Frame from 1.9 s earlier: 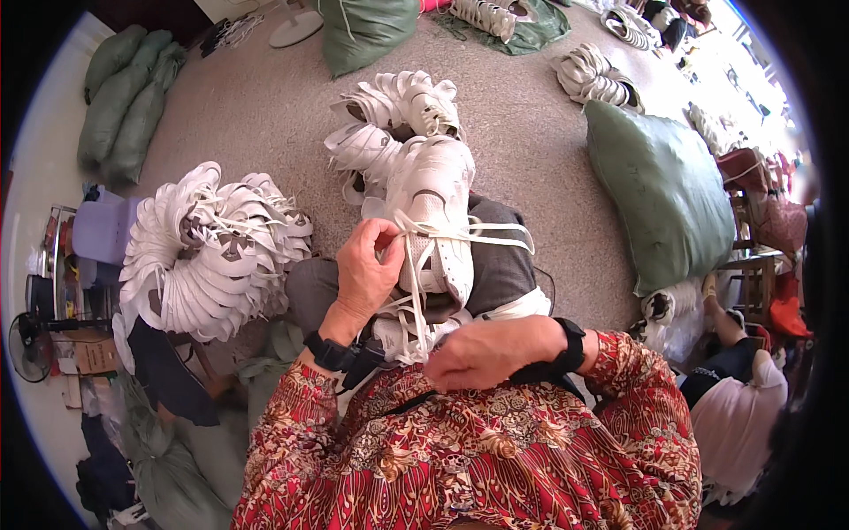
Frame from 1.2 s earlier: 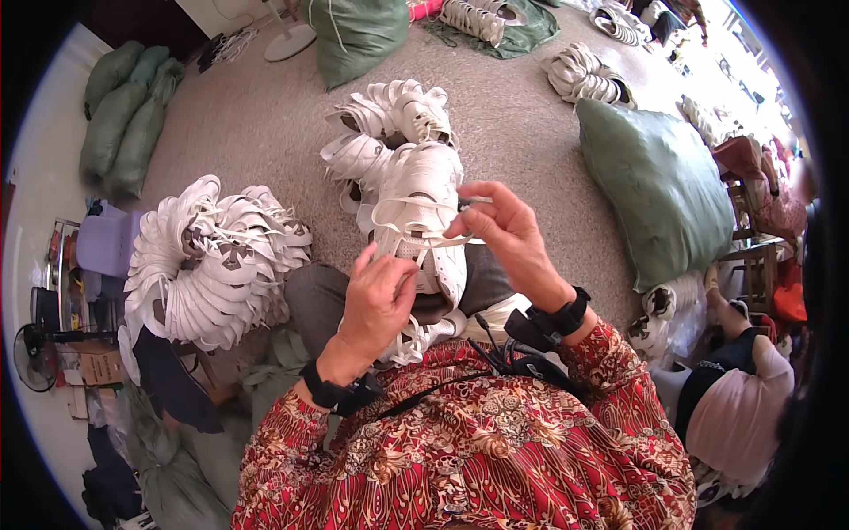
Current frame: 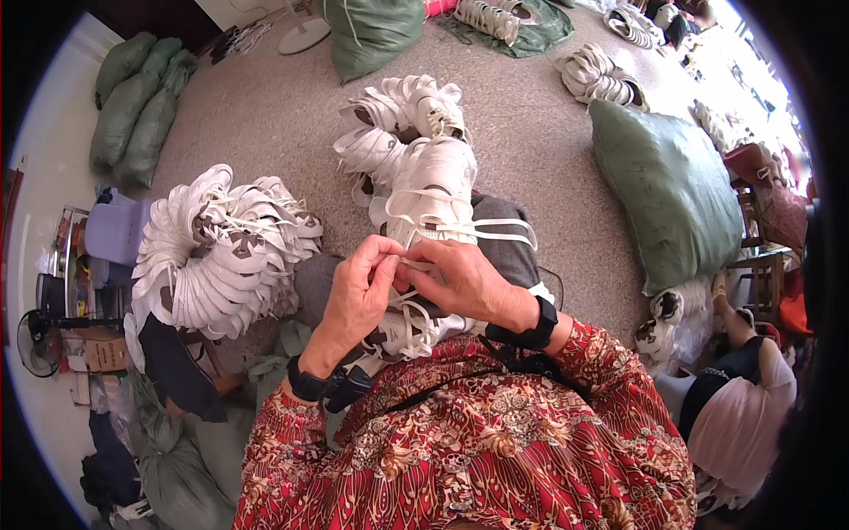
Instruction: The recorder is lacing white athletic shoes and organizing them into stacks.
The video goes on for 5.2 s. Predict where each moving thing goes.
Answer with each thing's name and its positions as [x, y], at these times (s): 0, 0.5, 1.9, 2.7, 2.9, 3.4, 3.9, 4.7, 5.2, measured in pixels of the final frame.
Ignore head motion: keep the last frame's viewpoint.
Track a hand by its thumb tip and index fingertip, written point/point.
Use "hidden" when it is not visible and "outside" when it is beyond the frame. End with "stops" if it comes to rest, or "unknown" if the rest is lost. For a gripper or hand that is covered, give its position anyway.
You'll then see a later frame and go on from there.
white shoelace: [431, 231] [426, 245] [430, 237] [416, 235] [429, 236] [430, 234] [433, 237] [432, 269] [444, 275]
left hand: [398, 257]/[402, 253] [448, 261]/[395, 215] [466, 307]/[463, 305] [468, 291]/[470, 277] [466, 292]/[466, 280] [458, 285]/[452, 281] [457, 285]/[451, 283] [459, 333]/[451, 337] [469, 315]/[458, 311]
right hand: [416, 269]/[414, 263] [388, 404]/[376, 401] [434, 211]/[424, 201] [341, 211]/[350, 203] [394, 186]/[405, 180] [466, 234]/[468, 230] [493, 240]/[497, 234] [443, 197]/[450, 159] [537, 268]/[529, 281]

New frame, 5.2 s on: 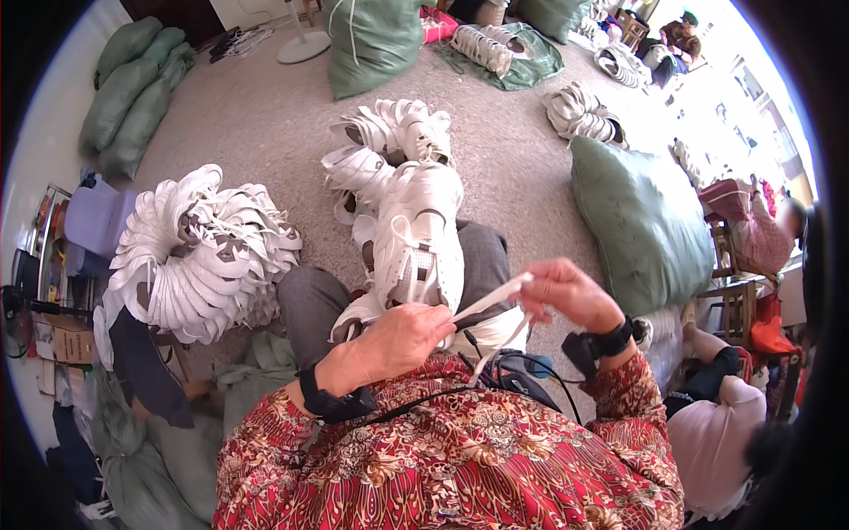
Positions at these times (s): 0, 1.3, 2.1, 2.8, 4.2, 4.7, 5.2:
white shoelace: [431, 291] [425, 286] [427, 313] [433, 309] [408, 308] [412, 288] [435, 252]
left hand: [454, 331]/[442, 327] [436, 347]/[441, 367] [427, 394]/[417, 427] [432, 412]/[441, 439] [430, 279]/[415, 282] [404, 261]/[398, 259] [300, 242]/[301, 260]
right hand: [520, 289]/[511, 301] [417, 202]/[437, 191] [429, 192]/[440, 189] [456, 281]/[445, 285] [416, 346]/[415, 339] [437, 335]/[434, 328] [597, 266]/[589, 293]

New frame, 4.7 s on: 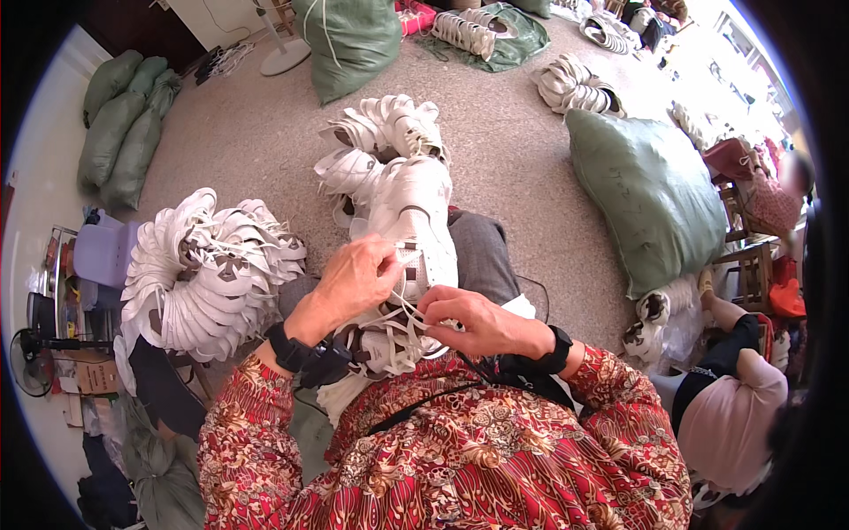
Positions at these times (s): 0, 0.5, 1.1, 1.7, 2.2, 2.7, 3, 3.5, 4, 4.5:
white shoelace: [403, 289] [416, 252] [420, 258] [421, 259] [419, 254] [417, 257] [413, 258] [412, 264] [400, 267] [421, 257]
white athletic shoe upper: [419, 256] [419, 256] [419, 256] [420, 262] [414, 262] [405, 265] [404, 266] [404, 271] [405, 271] [417, 269]
left hand: [393, 262]/[388, 261] [285, 258]/[287, 276] [334, 298]/[331, 276] [432, 282]/[420, 263] [439, 287]/[427, 264] [432, 293]/[430, 266] [420, 283]/[427, 265] [410, 302]/[413, 308] [374, 300]/[370, 287] [408, 270]/[411, 265]
right hand: [432, 334]/[430, 327] [595, 245]/[590, 274] [665, 259]/[659, 262] [447, 270]/[446, 273] [446, 264]/[450, 259] [438, 266]/[444, 263] [433, 275]/[448, 274] [441, 280]/[447, 265] [433, 264]/[436, 254] [436, 274]/[439, 269]

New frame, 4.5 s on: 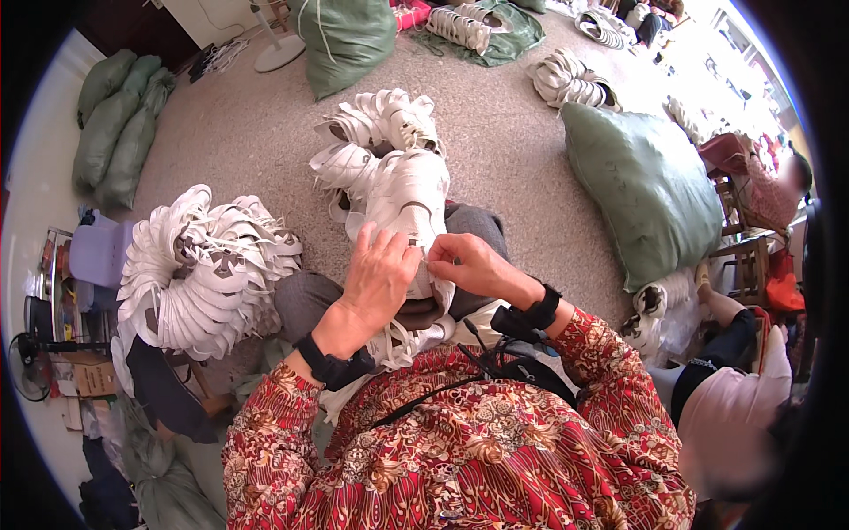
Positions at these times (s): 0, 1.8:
left hand: [407, 262]/[410, 258] [405, 309]/[402, 302]

